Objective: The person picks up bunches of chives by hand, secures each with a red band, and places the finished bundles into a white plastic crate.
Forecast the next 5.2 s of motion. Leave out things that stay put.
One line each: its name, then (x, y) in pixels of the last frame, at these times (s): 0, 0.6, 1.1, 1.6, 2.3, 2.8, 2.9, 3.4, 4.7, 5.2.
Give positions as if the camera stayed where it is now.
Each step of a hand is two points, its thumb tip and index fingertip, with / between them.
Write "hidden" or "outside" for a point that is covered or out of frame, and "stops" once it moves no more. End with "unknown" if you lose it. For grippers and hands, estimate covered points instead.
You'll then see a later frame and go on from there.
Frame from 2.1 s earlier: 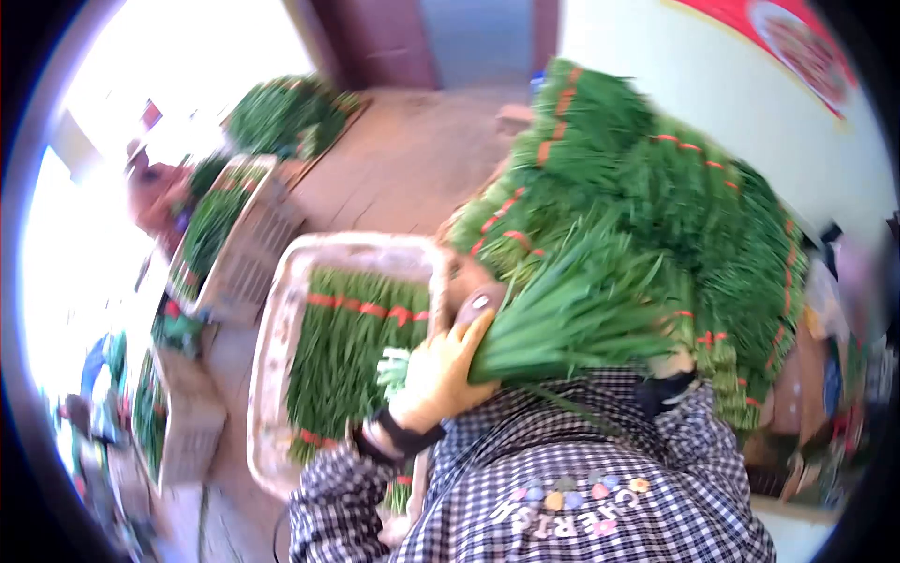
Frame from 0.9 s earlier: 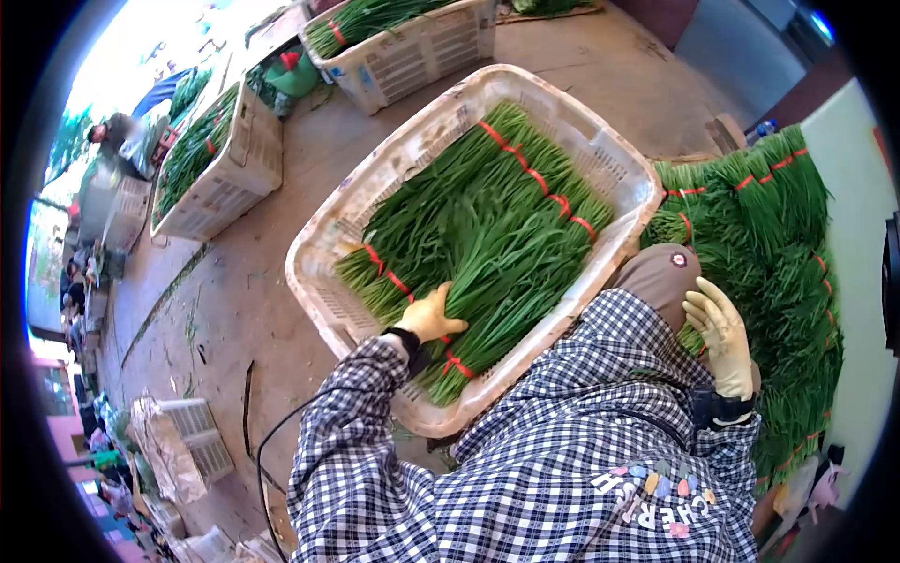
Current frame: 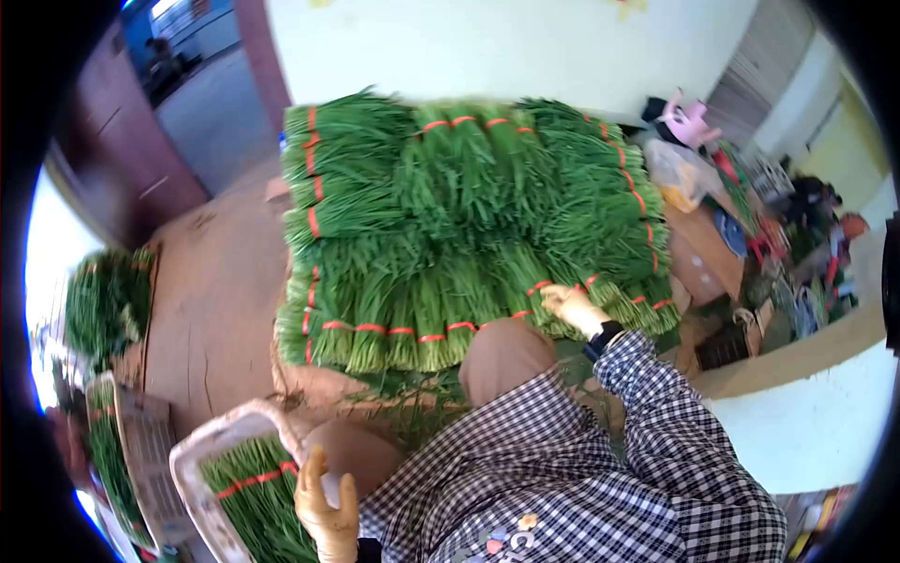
chive bundle with red band: (523, 273) (523, 273) (523, 273) (572, 294) (376, 334) (357, 339) (352, 338) (369, 334) (361, 353) (334, 324)
single loose chive leaf: hidden hidden hidden hidden hidden hidden hidden hidden (493, 390) (498, 473)
left hand: (344, 478)/(316, 447) (454, 407)/(447, 387) (443, 413)/(435, 397) (442, 401)/(436, 382) (404, 383)/(413, 360) (404, 398)/(394, 363) (406, 397)/(394, 361) (412, 397)/(399, 364) (390, 387)/(388, 368) (389, 398)/(360, 356)
right hand: (544, 301)/(539, 291) (564, 293)/(569, 278) (538, 295)/(551, 269) (596, 319)/(585, 314) (474, 395)/(459, 351) (342, 377)/(342, 353) (339, 375)/(340, 349) (366, 363)/(377, 353) (437, 481)/(427, 481) (353, 386)/(342, 317)

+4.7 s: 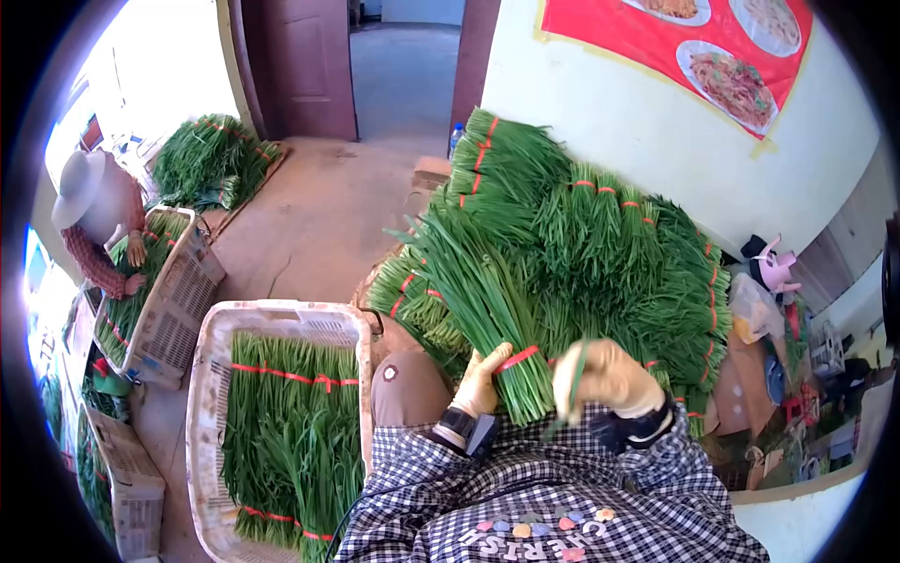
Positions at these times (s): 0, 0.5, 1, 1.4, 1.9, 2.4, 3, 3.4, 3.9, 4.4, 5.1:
chive bundle with red band: (489, 310) (504, 269) (520, 295) (565, 311) (625, 326) (646, 337) (561, 377) (549, 382) (544, 381) (538, 373) (527, 378)
single loose chive leaf: (575, 383) (538, 454) stops
left hand: (506, 342)/(505, 330) (519, 339)/(503, 304) (498, 328)/(498, 309) (537, 338)/(534, 322) (599, 387)/(606, 341) (605, 351)/(608, 300) (530, 392)/(565, 364) (515, 413)/(542, 389) (520, 424)/(544, 401) (520, 425)/(544, 403) (494, 413)/(492, 368)
right hand: (570, 384)/(553, 389) (517, 308)/(527, 262) (567, 317)/(550, 322) (589, 345)/(586, 325) (627, 353)/(631, 333) (656, 363)/(649, 343) (565, 399)/(550, 386) (569, 405)/(549, 400) (596, 381)/(589, 367) (546, 392)/(547, 389) (556, 404)/(561, 402)

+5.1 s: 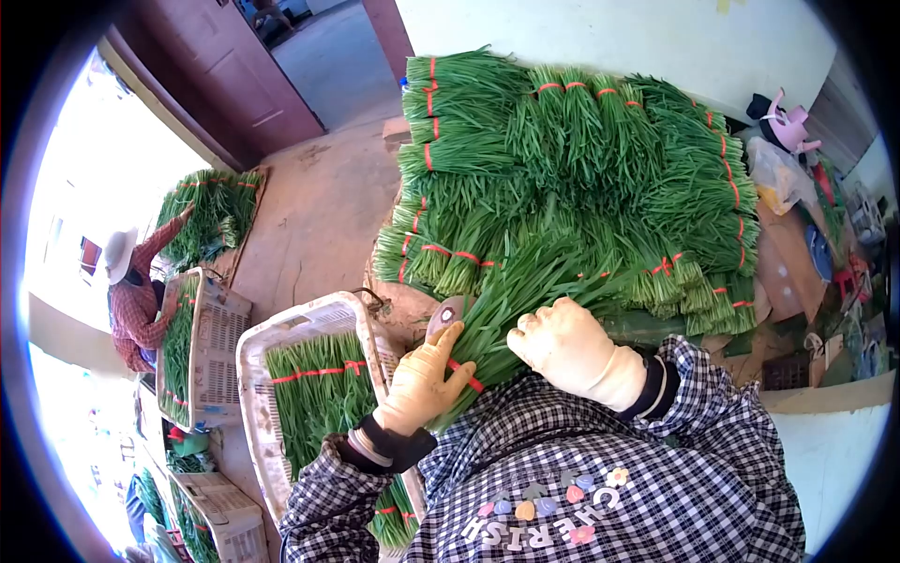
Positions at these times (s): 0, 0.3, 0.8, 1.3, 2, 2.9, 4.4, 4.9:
chive bundle with red band: (503, 317) (528, 306) (530, 316) (520, 313) (534, 292) (504, 304) (485, 337) (388, 344)
left hand: (469, 363)/(456, 317) (481, 360)/(465, 319) (477, 355)/(465, 318) (461, 360)/(451, 301) (499, 299)/(502, 276) (471, 294)/(464, 264) (468, 381)/(447, 304) (394, 381)/(357, 323)
right hand: (524, 343)/(531, 340) (528, 370)/(537, 365) (588, 367)/(594, 366) (709, 431)/(714, 432) (592, 322)/(578, 298) (582, 309)/(568, 304) (543, 284)/(542, 284) (660, 318)/(659, 299)

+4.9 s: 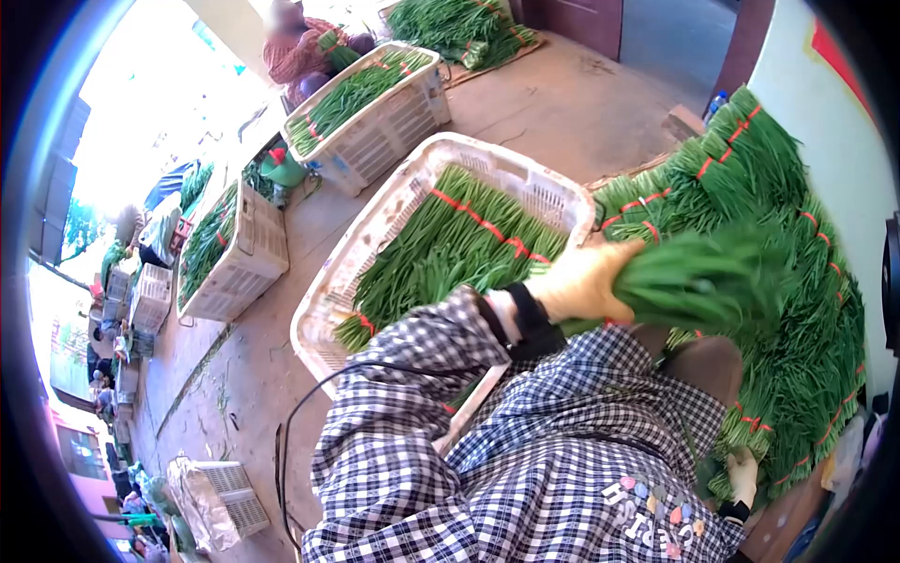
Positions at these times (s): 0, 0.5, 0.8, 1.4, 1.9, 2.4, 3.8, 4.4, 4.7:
chive bundle with red band: (668, 284) (412, 264) (419, 306) (426, 304) (450, 299) stops
chive bundle with red band: hidden hidden hidden hidden (737, 371) (737, 371) (773, 387) (745, 290) (747, 284)
left hand: (624, 311)/(636, 237) (390, 319)/(377, 277) (401, 357)/(378, 317) (412, 352)/(404, 327) (581, 301)/(596, 264) (686, 358)/(709, 335) (747, 350)/(745, 343) (731, 281)/(742, 296) (724, 275)/(735, 285)
right hand: (733, 452)/(743, 440) (730, 419)/(731, 400) (734, 413)/(724, 403) (718, 422)/(721, 411) (750, 458)/(752, 461) (729, 400)/(731, 396) (774, 421)/(764, 404) (803, 400)/(807, 379) (746, 368)/(770, 340)

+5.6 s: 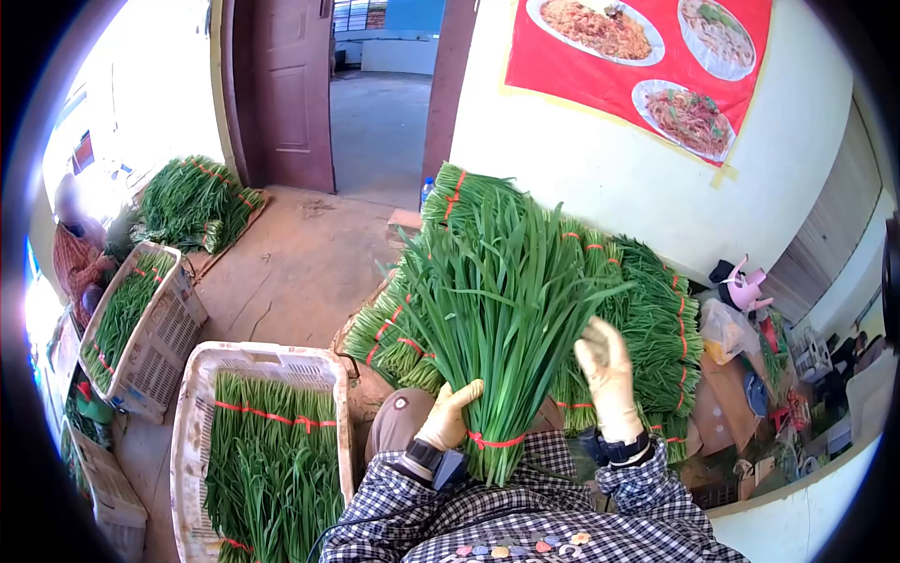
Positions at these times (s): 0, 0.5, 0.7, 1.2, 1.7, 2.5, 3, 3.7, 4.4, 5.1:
chive bundle with red band: (503, 352) (509, 355) (513, 362) (537, 384) (537, 388) (550, 386) (565, 369) (578, 379) (577, 379) (597, 426)
left hand: (477, 380)/(483, 363) (491, 386)/(495, 370) (497, 383)/(503, 370) (526, 387)/(526, 382) (541, 426)/(502, 373) (546, 398)/(537, 372) (556, 373)/(555, 357) (569, 389)/(573, 372) (572, 384)/(572, 367) (575, 438)/(563, 401)
right hand: (579, 342)/(591, 316) (563, 356)/(568, 334) (566, 355)/(567, 348) (606, 388)/(601, 380) (585, 389)/(577, 390) (606, 403)/(592, 399) (583, 392)/(579, 380) (603, 384)/(597, 373) (604, 403)/(590, 401) (605, 404)/(597, 389)

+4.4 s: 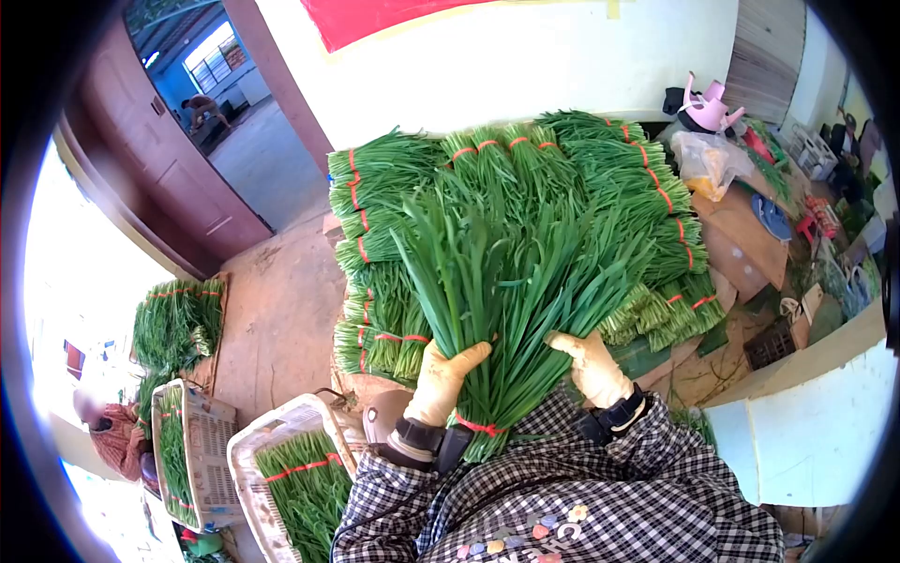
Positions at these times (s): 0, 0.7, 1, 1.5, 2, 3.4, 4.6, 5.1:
chive bundle with red band: (513, 324) (573, 357) (576, 356) (482, 351) (233, 475) (327, 532) hidden hidden
chive bundle with red band: hidden hidden hidden hidden hidden (533, 307) (554, 304) (609, 302)
left hand: (490, 345)/(488, 321) (530, 398)/(516, 350) (530, 420)/(515, 345) (457, 413)/(430, 345) (256, 518)/(219, 489) (322, 536)/(288, 519) (428, 412)/(419, 378) (544, 352)/(545, 338)
right hand: (560, 336)/(543, 339) (571, 329)/(556, 314) (580, 328)/(565, 313) (587, 284)/(572, 274) (560, 306)/(537, 304) (571, 335)/(564, 331) (571, 329)/(581, 313) (652, 344)/(623, 336)

